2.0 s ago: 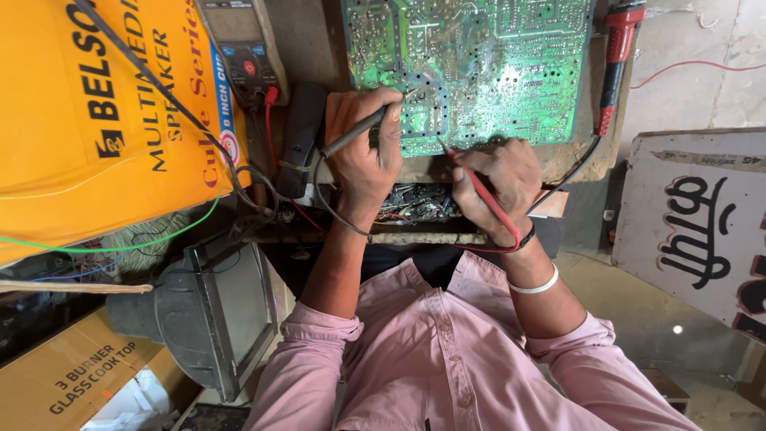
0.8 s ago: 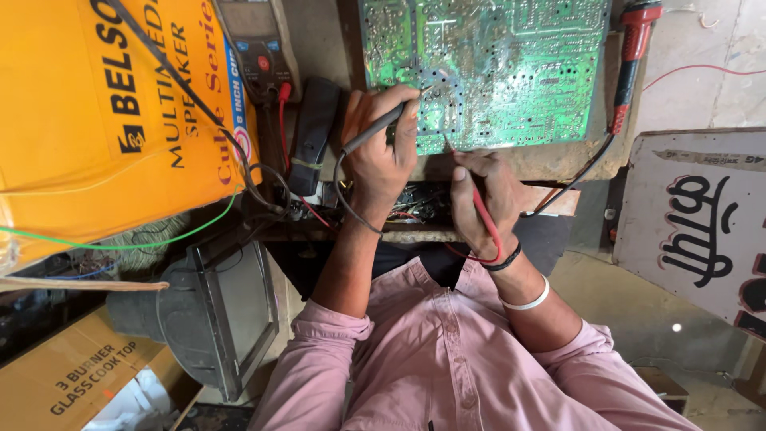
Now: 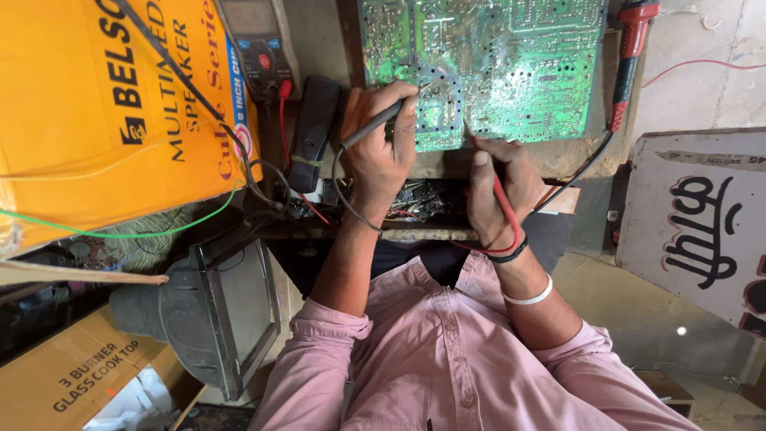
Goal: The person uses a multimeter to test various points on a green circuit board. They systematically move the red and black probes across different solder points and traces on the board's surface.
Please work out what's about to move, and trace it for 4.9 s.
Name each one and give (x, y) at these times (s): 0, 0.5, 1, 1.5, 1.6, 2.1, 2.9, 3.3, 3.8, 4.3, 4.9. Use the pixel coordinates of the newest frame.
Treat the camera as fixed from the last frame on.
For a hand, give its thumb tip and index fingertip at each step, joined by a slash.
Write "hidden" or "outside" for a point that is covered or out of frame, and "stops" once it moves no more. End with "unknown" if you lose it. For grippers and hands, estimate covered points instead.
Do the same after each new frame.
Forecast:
red multimeter probe: (498, 189) (491, 199) (476, 202) (474, 201) (487, 191) (486, 196) (500, 202) (492, 201) (502, 200) (498, 202) (489, 203)
right hand: (476, 154)/(476, 146) (464, 155)/(465, 145) (455, 146)/(458, 139) (456, 149)/(455, 141) (457, 149)/(458, 141) (467, 162)/(468, 152) (473, 146)/(474, 134) (469, 151)/(471, 139) (477, 160)/(478, 149) (468, 154)/(470, 141) (463, 166)/(467, 156)

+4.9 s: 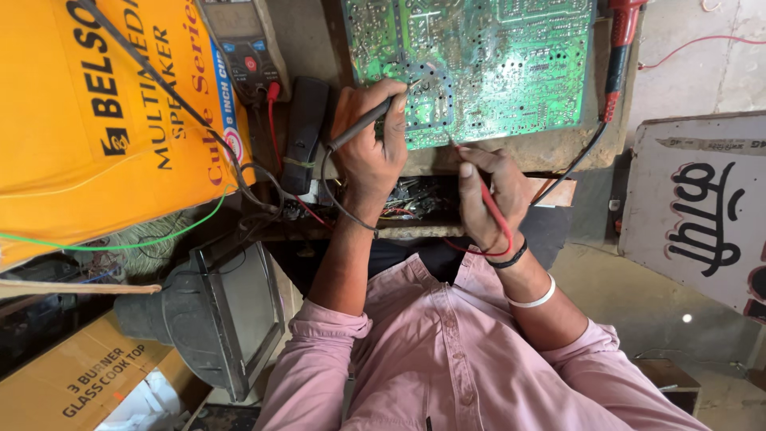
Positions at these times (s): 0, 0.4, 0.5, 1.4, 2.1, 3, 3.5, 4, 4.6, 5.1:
red multimeter probe: (486, 195) (469, 200) (473, 195) (472, 198) (481, 191) (492, 188) (482, 194) (486, 193) (482, 187) (481, 188)
right hand: (459, 159)/(462, 148) (441, 152)/(442, 137) (445, 149)/(445, 135) (446, 152)/(447, 139) (447, 155)/(456, 130) (451, 151)/(453, 134) (446, 151)/(448, 134) (442, 152)/(446, 135) (441, 147)/(442, 131) (444, 154)/(447, 137)

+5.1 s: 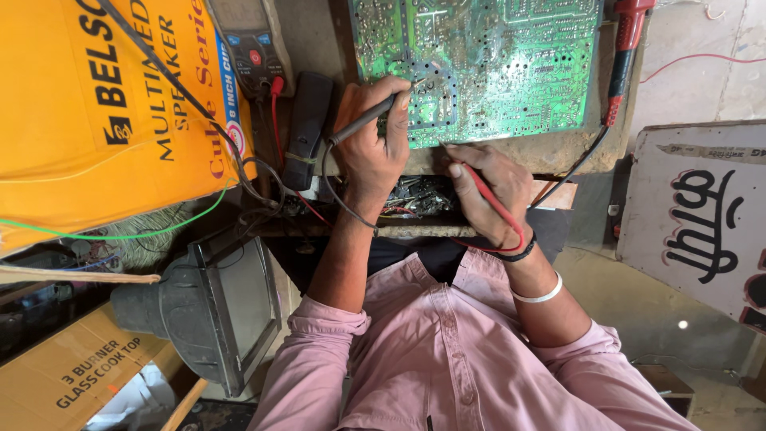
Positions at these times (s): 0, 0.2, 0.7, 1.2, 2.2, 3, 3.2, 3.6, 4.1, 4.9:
red multimeter probe: (483, 190) (483, 190) (485, 190) (489, 191) (526, 99) (526, 105) (538, 96) (528, 95) (548, 81) (533, 85)
right hand: (447, 157)/(450, 140) (449, 154)/(451, 137) (446, 147)/(449, 131) (445, 145)/(450, 128) (490, 71)/(491, 67) (486, 74)/(490, 75) (502, 68)/(522, 51) (501, 76)/(516, 45) (516, 63)/(534, 56) (498, 65)/(506, 52)

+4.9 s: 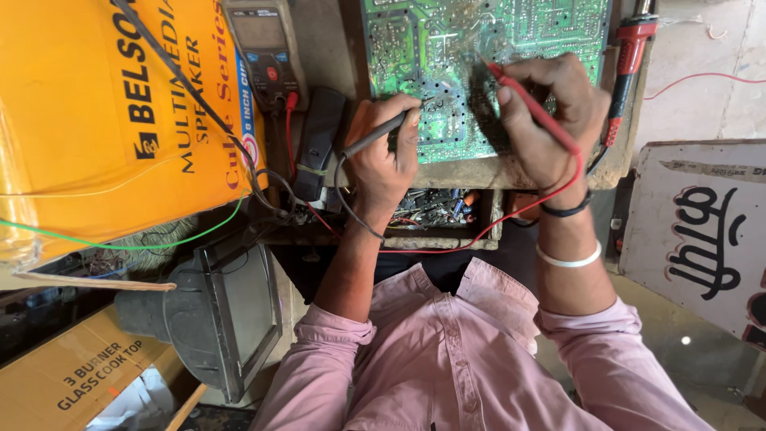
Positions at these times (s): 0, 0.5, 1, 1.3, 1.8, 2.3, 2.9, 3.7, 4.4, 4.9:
red multimeter probe: (535, 108) (537, 92) (531, 87) (531, 86) (528, 85) (532, 92) (531, 91) (523, 97) stops
right hand: (501, 87)/(510, 75) (506, 75)/(504, 66) (496, 68)/(500, 65) (502, 71)/(502, 65) (503, 74)/(504, 65) (498, 76)/(502, 70) (500, 75)/(504, 69) (491, 84)/(499, 77) (490, 82)/(495, 77) (494, 85)/(487, 73)

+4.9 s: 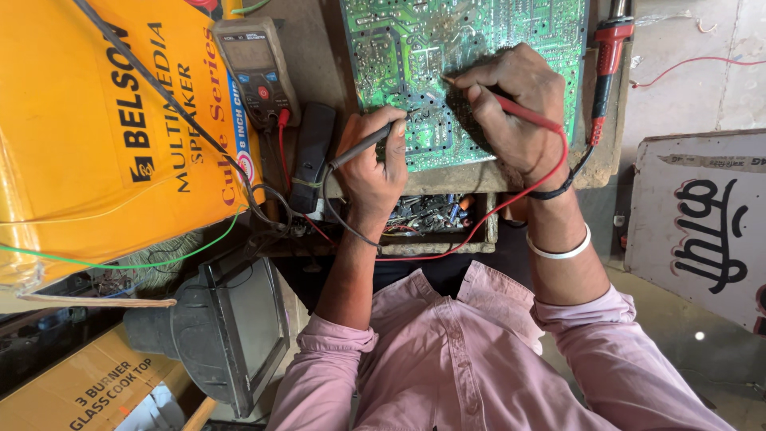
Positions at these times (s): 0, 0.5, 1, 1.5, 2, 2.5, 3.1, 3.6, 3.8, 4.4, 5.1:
red multimeter probe: (507, 105) (510, 108) (504, 116) (510, 94) (507, 88) (509, 72) (506, 71) (504, 72) (507, 73) (504, 80) (505, 83)
right hand: (476, 93)/(469, 83) (478, 93)/(470, 87) (467, 107)/(462, 95) (482, 76)/(483, 62) (471, 71)/(488, 60) (486, 62)/(489, 38) (488, 61)/(486, 38) (483, 63)/(483, 39) (487, 63)/(487, 41) (489, 65)/(485, 45) (489, 67)/(485, 48)

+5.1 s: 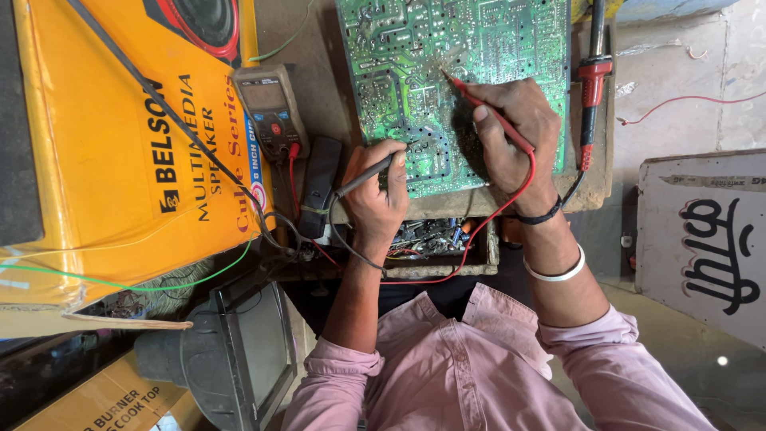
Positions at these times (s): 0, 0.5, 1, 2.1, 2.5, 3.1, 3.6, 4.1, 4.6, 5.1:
red multimeter probe: (494, 115) (492, 118) (495, 119) (497, 124) (507, 122) (500, 128) (506, 125) stops
right hand: (479, 102)/(475, 85) (480, 105)/(476, 88) (483, 108)/(476, 90) (484, 109)/(477, 96) (489, 109)/(481, 97) (486, 110)/(478, 97) (494, 110)/(485, 97) stops

